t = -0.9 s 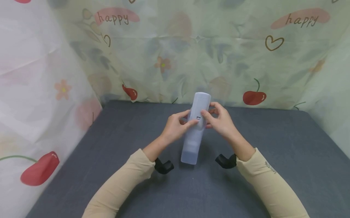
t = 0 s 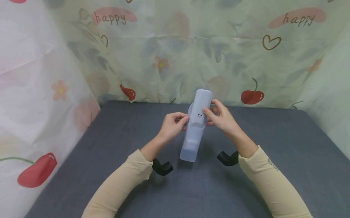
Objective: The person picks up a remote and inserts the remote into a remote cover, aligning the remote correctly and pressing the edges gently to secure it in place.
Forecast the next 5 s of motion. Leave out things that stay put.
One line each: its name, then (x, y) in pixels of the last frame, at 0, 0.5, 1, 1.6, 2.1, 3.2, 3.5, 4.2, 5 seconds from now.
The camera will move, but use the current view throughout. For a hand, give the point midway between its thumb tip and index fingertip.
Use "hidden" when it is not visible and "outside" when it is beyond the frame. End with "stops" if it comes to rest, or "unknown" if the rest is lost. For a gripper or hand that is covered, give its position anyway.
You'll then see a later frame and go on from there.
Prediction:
white remote control: (197, 121) (197, 122) (198, 119) (192, 127) (193, 128) (192, 133) (191, 130) (189, 130) (193, 128)
translucent silicone remote cover: (194, 132) (194, 133) (193, 129) (191, 119) (193, 119) (192, 123) (191, 120) (190, 121) (193, 120)
right hand: (202, 106) (202, 107) (204, 105) (197, 130) (201, 119) (200, 123) (198, 122) (197, 124) (196, 117)

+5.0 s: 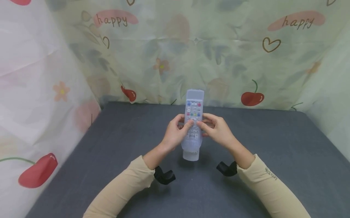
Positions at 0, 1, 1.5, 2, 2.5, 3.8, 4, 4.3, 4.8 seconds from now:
left hand: (192, 119) (187, 118) (187, 120) (185, 121) (185, 116) (189, 119) (187, 118) stops
right hand: (196, 118) (198, 116) (200, 115) (198, 115) (196, 116) (199, 121) (197, 120) (197, 123) (194, 125)

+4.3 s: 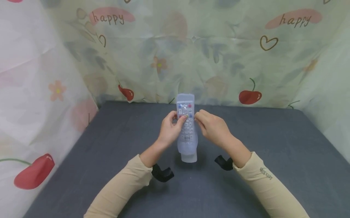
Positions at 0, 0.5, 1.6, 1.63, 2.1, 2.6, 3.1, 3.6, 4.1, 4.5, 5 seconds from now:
translucent silicone remote cover: (186, 124) (187, 123) (192, 122) (192, 122) (192, 124) (193, 127) (192, 128) (192, 125) (189, 125) stops
left hand: (184, 117) (185, 116) (185, 117) (185, 117) (182, 123) (183, 125) (182, 127) (184, 125) (185, 113) stops

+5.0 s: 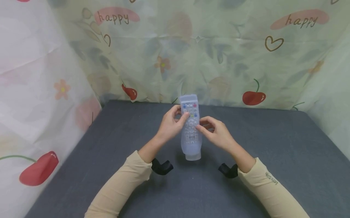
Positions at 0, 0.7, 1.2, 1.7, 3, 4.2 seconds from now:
white remote control: (191, 130) (191, 137) (190, 136) (189, 135) (195, 133) (194, 133)
translucent silicone remote cover: (191, 125) (191, 132) (190, 131) (189, 130) (195, 129) (195, 127)
left hand: (188, 111) (191, 116) (189, 114) (187, 113) (186, 122) (188, 121)

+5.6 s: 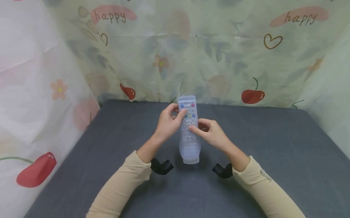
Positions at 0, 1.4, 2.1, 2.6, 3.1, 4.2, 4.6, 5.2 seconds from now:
translucent silicone remote cover: (189, 127) (188, 132) (186, 134) (188, 129) (193, 128) stops
left hand: (185, 110) (189, 113) (185, 110) (185, 107) (185, 112) (182, 122) (183, 122) (185, 113)
right hand: (189, 127) (198, 121) (195, 124) (189, 124) (195, 122) stops

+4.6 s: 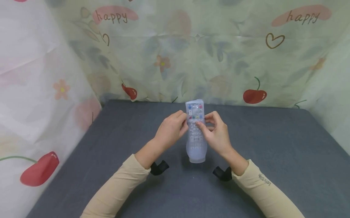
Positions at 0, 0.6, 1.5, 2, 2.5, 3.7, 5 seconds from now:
white remote control: (196, 133) (194, 132) (190, 131) (189, 137) (189, 136) (192, 132) (196, 134)
translucent silicone remote cover: (196, 130) (194, 129) (190, 129) (189, 135) (189, 134) (192, 131) (196, 133)
left hand: (185, 122) (186, 112) (187, 111) (189, 113) (187, 112) (188, 111) (185, 123)

